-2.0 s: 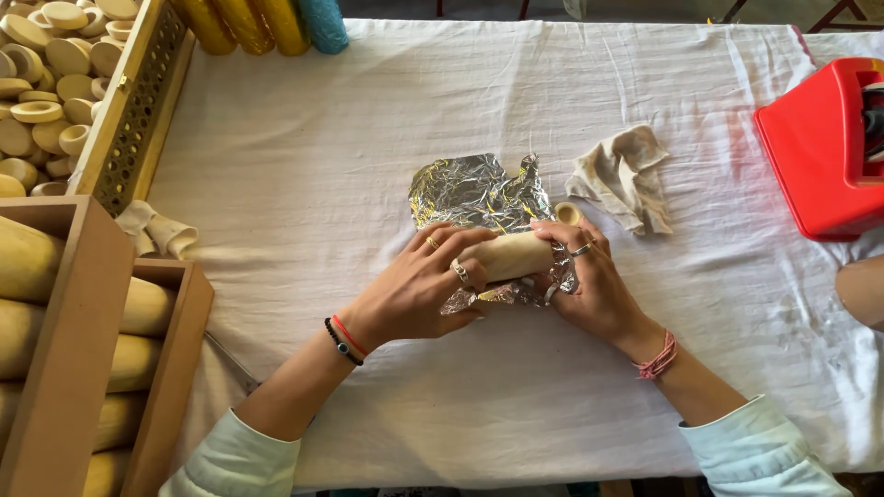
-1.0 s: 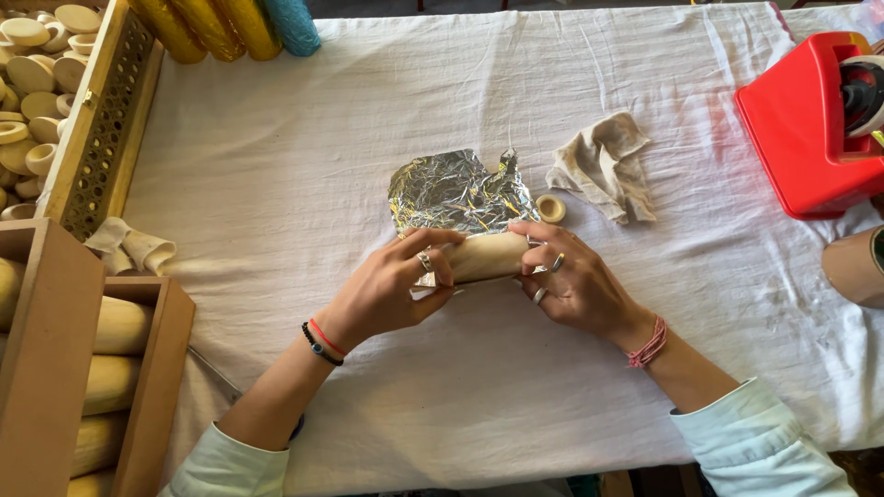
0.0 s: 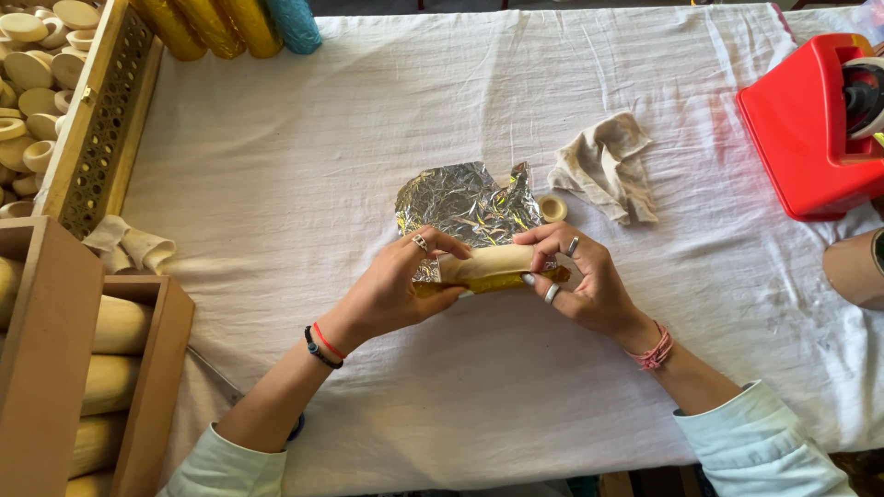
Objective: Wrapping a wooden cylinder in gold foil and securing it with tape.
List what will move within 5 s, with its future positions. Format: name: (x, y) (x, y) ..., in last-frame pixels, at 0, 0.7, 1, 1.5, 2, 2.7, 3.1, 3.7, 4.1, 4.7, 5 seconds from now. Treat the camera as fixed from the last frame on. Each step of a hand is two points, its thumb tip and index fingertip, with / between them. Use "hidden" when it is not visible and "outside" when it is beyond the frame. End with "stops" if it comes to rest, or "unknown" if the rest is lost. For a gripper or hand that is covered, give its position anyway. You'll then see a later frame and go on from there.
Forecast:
pale wooden cylinder: (486, 264) (486, 266) (485, 267) (488, 270) (487, 299) (481, 273) (485, 224) (488, 222) (493, 232) (486, 235) (488, 228)
gold and silver foil sheet: (470, 224) (472, 224) (474, 229) (482, 238) (476, 263) (476, 263) (476, 263) (476, 260) (483, 273) (471, 274) (473, 268)
left hand: (462, 292)/(461, 254) (468, 299)/(446, 281) (466, 290)/(448, 267) (462, 282)/(462, 259) (482, 341)/(465, 306) (464, 307)/(477, 254) (469, 247)/(476, 205) (452, 188)/(448, 179) (478, 251)/(482, 206) (458, 256)/(470, 206) (456, 254)/(449, 180)
right hand: (536, 278)/(540, 268) (532, 279)/(537, 269) (527, 282)/(534, 268) (527, 282)/(527, 261) (534, 234)/(548, 181) (498, 306)/(501, 255) (518, 253)/(510, 208) (517, 249)/(510, 207) (515, 254)/(516, 219) (502, 255)/(502, 206) (504, 254)/(511, 209)

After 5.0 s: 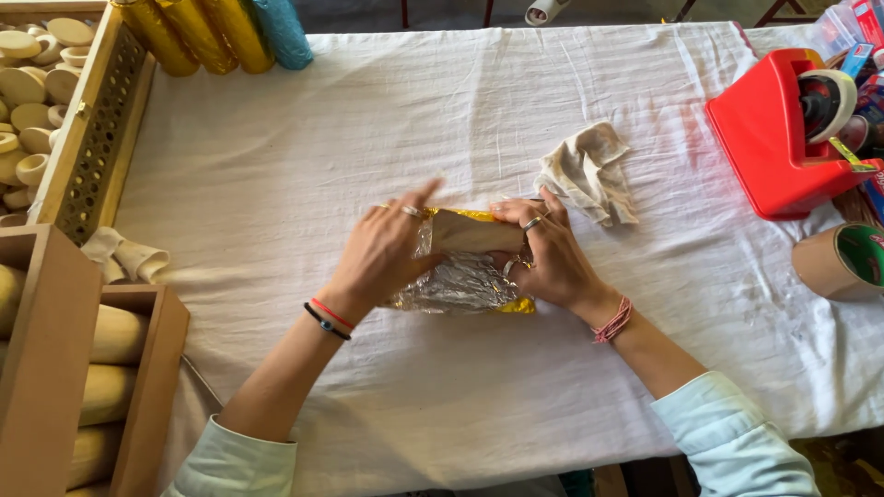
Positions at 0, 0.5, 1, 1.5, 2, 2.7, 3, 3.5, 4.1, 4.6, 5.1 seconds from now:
pale wooden cylinder: (478, 233) (478, 219) (479, 213) (482, 216) (476, 241) (477, 249) (477, 249) (479, 248) (475, 253) (473, 254) (476, 262)
gold and silver foil sheet: (466, 268) (450, 255) (449, 253) (465, 254) (471, 274) (482, 293) stops
left hand: (447, 259)/(439, 188) (508, 340)/(497, 298) (510, 356)/(491, 298) (456, 298)/(430, 309) (498, 354)/(480, 335) (456, 272)/(462, 228) (455, 275)/(464, 235) (455, 271)/(463, 244) (457, 257)/(454, 248) (459, 272)/(462, 232) (466, 285)/(468, 246)
right hand: (493, 258)/(499, 214) (485, 245)/(492, 196) (483, 239)/(499, 192) (488, 243)/(501, 195) (489, 271)/(489, 220) (502, 271)/(488, 225) (541, 228)/(537, 183) (498, 268)/(505, 224) (498, 278)/(491, 247) (497, 271)/(497, 254) (497, 283)/(491, 243)

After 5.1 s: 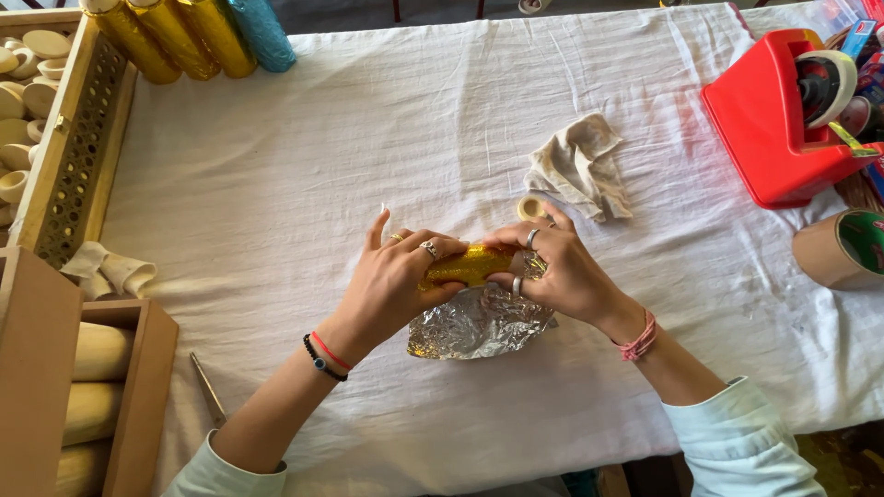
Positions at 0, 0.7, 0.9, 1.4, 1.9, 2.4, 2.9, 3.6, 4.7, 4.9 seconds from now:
pale wooden cylinder: (471, 265) (480, 281) (479, 282) (486, 288) (474, 292) (488, 295) (489, 305) (497, 303) (504, 302) (507, 307)
gold and silver foil sheet: (477, 297) (486, 301) (483, 300) (492, 301) (479, 301) (493, 302) (492, 310) (501, 308) (506, 307) (509, 310)
left hand: (461, 289)/(462, 250) (466, 312)/(473, 259) (463, 309)/(468, 255) (488, 332)/(495, 252) (473, 320)/(477, 267) (475, 330)/(480, 277) (488, 331)/(479, 285) (485, 327)/(478, 285) (487, 329)/(479, 284) (489, 337)/(481, 290)
right hand: (493, 286)/(486, 246) (499, 304)/(488, 259) (496, 307)/(487, 260) (495, 310)/(504, 275) (495, 317)/(494, 285) (497, 317)/(495, 282) (504, 337)/(492, 285) (571, 289)/(542, 269) (581, 252)/(560, 246) (521, 284)/(514, 258)

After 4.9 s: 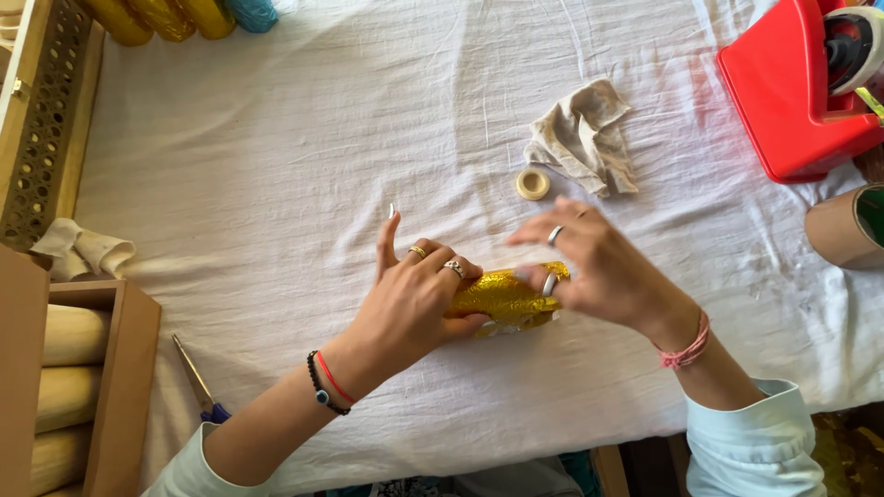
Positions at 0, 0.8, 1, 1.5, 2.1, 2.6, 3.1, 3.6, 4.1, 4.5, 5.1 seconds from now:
pale wooden cylinder: (503, 294) (490, 321) (496, 330) (490, 321) (475, 308) (486, 264) (503, 268) (512, 271) (423, 206) (477, 249) (473, 259)
gold and silver foil sheet: (504, 297) (490, 321) (498, 330) (490, 321) (475, 308) (490, 261) (507, 262) (515, 269) (423, 206) (479, 249) (476, 256)
left hand: (484, 325)/(475, 276) (481, 346)/(475, 288) (482, 373)/(477, 307) (488, 354)/(477, 304) (461, 330)/(471, 293) (488, 313)/(467, 260) (498, 317)/(465, 256) (488, 318)/(482, 222) (441, 246)/(425, 198) (467, 284)/(458, 219) (483, 297)/(469, 229)
right hand: (517, 270)/(510, 243) (507, 359)/(497, 295) (521, 368)/(498, 304) (511, 343)/(490, 293) (500, 314)/(486, 307) (513, 274)/(578, 220) (496, 302)/(491, 266) (505, 320)/(499, 245) (476, 285)/(490, 213) (501, 287)/(520, 228) (499, 248)/(501, 219)

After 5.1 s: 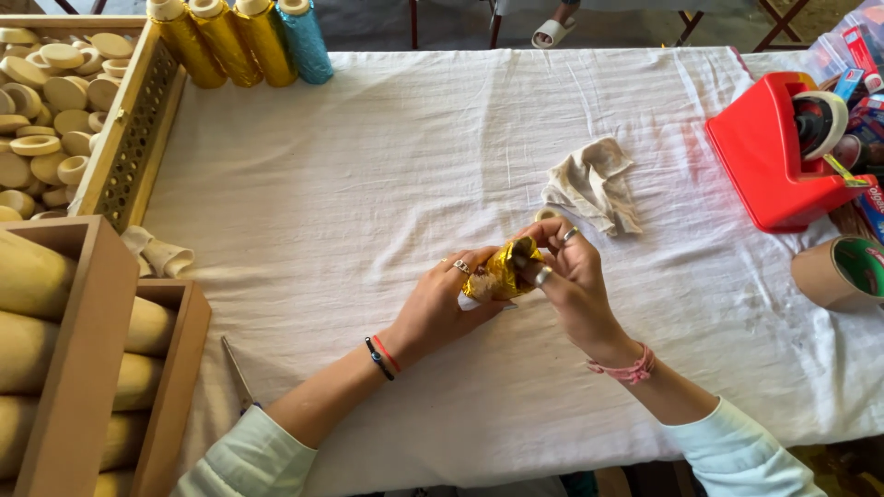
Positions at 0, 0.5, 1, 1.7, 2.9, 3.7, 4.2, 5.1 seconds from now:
right hand: (523, 262)/(526, 238) (533, 271)/(531, 239) (507, 288)/(512, 270) (497, 274)/(520, 267) (522, 257)/(529, 214) (522, 283)/(500, 259) (522, 284)/(506, 268) (507, 247)/(488, 239)

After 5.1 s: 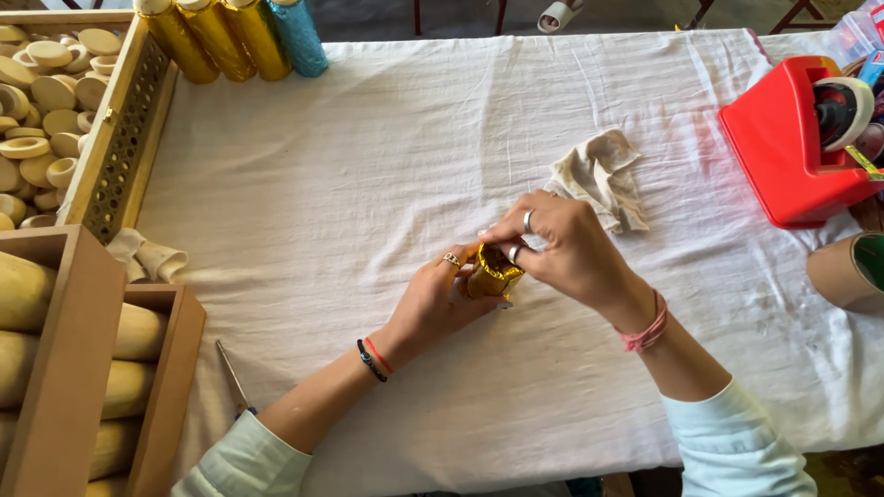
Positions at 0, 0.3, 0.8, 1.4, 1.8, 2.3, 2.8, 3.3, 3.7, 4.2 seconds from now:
pale wooden cylinder: (492, 271) (494, 271) (487, 264) (490, 264) (486, 262) (487, 262) (476, 248) (506, 263) (488, 270) (492, 269)
gold and silver foil sheet: (493, 269) (495, 269) (488, 261) (493, 261) (488, 258) (491, 259) (477, 248) (507, 260) (491, 265) (492, 262)
left hand: (503, 303)/(489, 247) (500, 303)/(489, 246) (496, 300)/(487, 245) (495, 298)/(486, 244) (493, 298)/(486, 240) (492, 298)/(482, 242) (483, 274)/(475, 227) (476, 278)/(487, 241) (495, 305)/(489, 243) (494, 287)/(497, 232)
right hand: (505, 248)/(486, 239) (504, 249)/(493, 235) (499, 290)/(497, 264) (493, 288)/(492, 253) (506, 287)/(493, 239) (498, 290)/(499, 246) (538, 267)/(554, 201) (535, 267)/(542, 200) (506, 297)/(514, 231) (511, 283)/(503, 257)

